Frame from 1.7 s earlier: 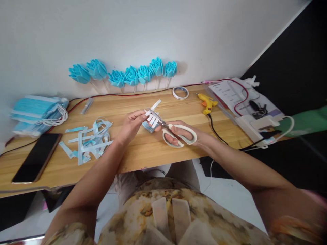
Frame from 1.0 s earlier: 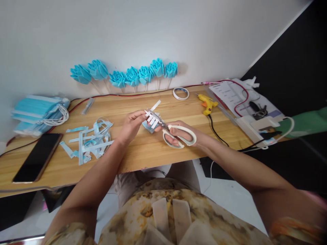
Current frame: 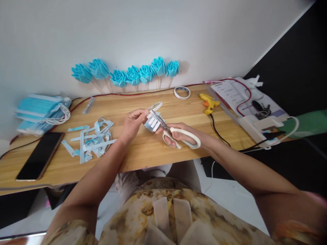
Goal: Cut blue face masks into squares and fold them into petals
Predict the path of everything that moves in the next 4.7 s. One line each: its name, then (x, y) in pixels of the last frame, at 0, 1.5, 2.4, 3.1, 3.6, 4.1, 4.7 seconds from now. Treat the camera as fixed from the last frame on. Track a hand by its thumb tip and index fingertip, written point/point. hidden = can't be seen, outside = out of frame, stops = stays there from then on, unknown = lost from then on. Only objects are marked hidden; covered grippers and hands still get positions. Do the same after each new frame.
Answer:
white-handled scissors: (171, 132) (171, 128) (172, 129) (167, 143) (221, 130) (221, 136) (186, 133)
thin white tape roll: (155, 107) (156, 106) (156, 105) (153, 106) (172, 114) (189, 107) (190, 107)
bunch of short white tape strips: (153, 122) (153, 118) (154, 119) (147, 131) (212, 108) hidden hidden
left hand: (149, 113)/(148, 118) (150, 113)/(146, 124) (149, 114)/(148, 122) (147, 109)/(147, 121) (165, 118)/(168, 118) (189, 107)/(191, 104) (159, 114)/(160, 110)
right hand: (173, 135)/(158, 136) (170, 127)/(157, 132) (170, 128)/(159, 133) (164, 154)/(151, 137) (250, 126)/(216, 125) (231, 135)/(216, 136) (193, 115)/(193, 118)

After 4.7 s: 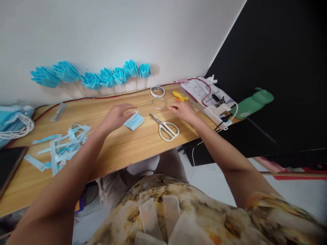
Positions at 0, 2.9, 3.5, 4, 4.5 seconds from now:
stack of blue mask squares: (134, 121) (134, 121) (135, 125) (135, 128) (136, 128)
left hand: (136, 112)/(138, 109) (161, 167)/(171, 161) (136, 140)/(141, 134) (137, 135)/(139, 135) (136, 136)/(140, 135)
right hand: (168, 110)/(169, 113) (158, 116)/(157, 112) (157, 120)/(153, 114) unknown

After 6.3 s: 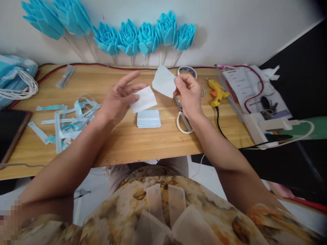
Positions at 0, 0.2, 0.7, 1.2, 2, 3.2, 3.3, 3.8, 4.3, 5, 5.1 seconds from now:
blue and white mask square: (165, 82) (168, 77) (155, 96) (140, 91) (145, 95) (146, 97) (148, 98) (151, 90) (148, 91) (150, 93) (150, 93)
blue and white mask square: (143, 99) (151, 111) (149, 115) stops
left hand: (142, 98)/(140, 76) (150, 109)/(155, 94) (129, 78)/(148, 84) (143, 93)/(143, 89) (149, 98)/(149, 91) (150, 102)/(148, 87) (150, 104)/(149, 87) (148, 96)/(146, 80) (148, 95)/(146, 104) (146, 94)/(146, 100) (146, 93)/(146, 99)
right hand: (177, 76)/(174, 81) (179, 74)/(177, 81) (164, 86)/(165, 92) (162, 94)/(158, 86) (155, 100)/(154, 101) (152, 103)/(154, 82) (153, 103)/(152, 83) (154, 102)/(151, 88) (151, 103)/(150, 92) (150, 105)/(147, 94) (150, 105)/(147, 95)

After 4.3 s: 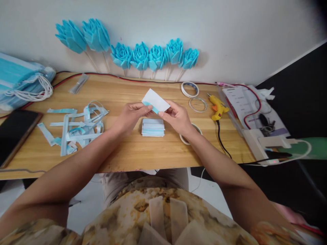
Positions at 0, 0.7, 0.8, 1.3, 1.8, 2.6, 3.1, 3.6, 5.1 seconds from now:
right hand: (157, 113)/(156, 103) (156, 115)/(153, 105) (156, 115)/(153, 105) (155, 115)/(155, 98) (162, 112)/(152, 106) (158, 112)/(157, 114) (157, 115)/(154, 118) (159, 112)/(156, 113) (158, 112)/(155, 105)

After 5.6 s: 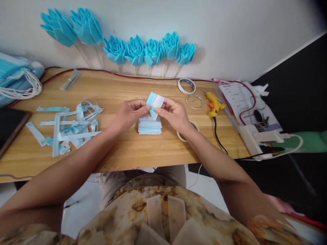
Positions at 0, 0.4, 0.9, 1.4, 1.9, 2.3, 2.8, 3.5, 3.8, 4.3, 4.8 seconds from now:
blue and white mask square: (155, 105) (156, 106) (157, 112) (153, 114) (155, 105) (153, 98) (148, 97) (148, 99) stops
left hand: (155, 107)/(148, 112) (156, 109)/(150, 115) (156, 110)/(151, 117) (154, 109)/(149, 115) (153, 105)/(149, 111) (153, 102)/(152, 106) (150, 100)/(148, 106) (150, 101)/(148, 109) (151, 100)/(148, 108) (151, 104)/(150, 104) (154, 107)/(153, 106)
right hand: (154, 110)/(153, 105) (155, 108)/(153, 103) (154, 110)/(153, 104) (162, 109)/(155, 113) (162, 104)/(161, 89) (153, 109)/(155, 106) (158, 108)/(153, 110) (155, 110)/(152, 110) (156, 109)/(150, 109) (155, 108)/(152, 109) (157, 106)/(158, 105)

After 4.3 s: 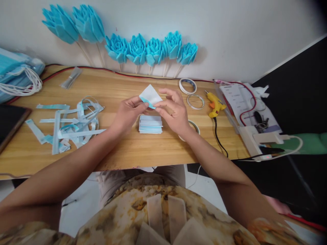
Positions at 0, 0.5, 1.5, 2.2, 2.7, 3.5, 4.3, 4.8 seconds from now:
blue and white mask square: (150, 97) (152, 98) (157, 105) (157, 110) (157, 111) (154, 114) (153, 111) (155, 110)
left hand: (153, 103)/(152, 103) (155, 106)/(154, 105) (154, 106)/(149, 111) (155, 108)/(150, 117) (158, 110)/(153, 118) (155, 107)/(151, 114) (152, 103)/(149, 110) (154, 104)/(150, 113)
right hand: (157, 108)/(154, 108) (158, 105)/(159, 104) (154, 111)/(153, 97) (158, 104)/(159, 104) (156, 107)/(156, 105) (162, 110)/(155, 110) (163, 103)/(154, 100) (152, 112)/(156, 117)

